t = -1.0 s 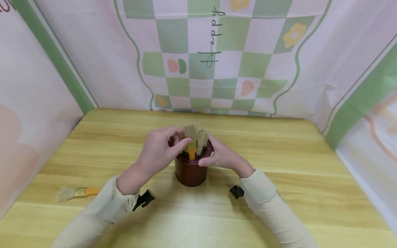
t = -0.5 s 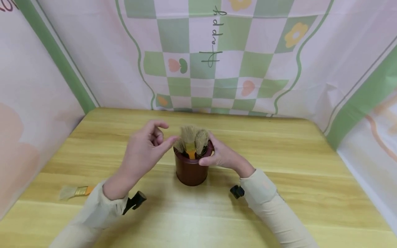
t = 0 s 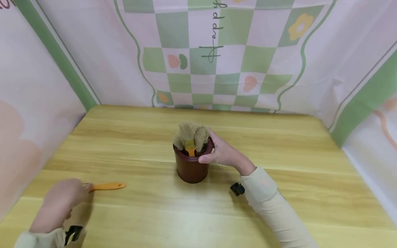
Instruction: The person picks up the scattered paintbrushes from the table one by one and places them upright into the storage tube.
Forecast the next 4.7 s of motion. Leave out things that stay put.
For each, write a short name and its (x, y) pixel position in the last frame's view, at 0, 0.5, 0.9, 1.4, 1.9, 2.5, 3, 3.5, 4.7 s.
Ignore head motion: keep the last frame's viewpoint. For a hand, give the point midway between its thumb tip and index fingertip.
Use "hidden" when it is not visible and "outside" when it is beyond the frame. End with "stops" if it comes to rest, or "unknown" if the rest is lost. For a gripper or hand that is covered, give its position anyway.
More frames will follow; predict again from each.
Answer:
paintbrush with orange handle: (94, 187) (88, 184) (89, 182) (97, 178) (124, 137) (188, 122) (203, 116) (208, 120) (195, 137)

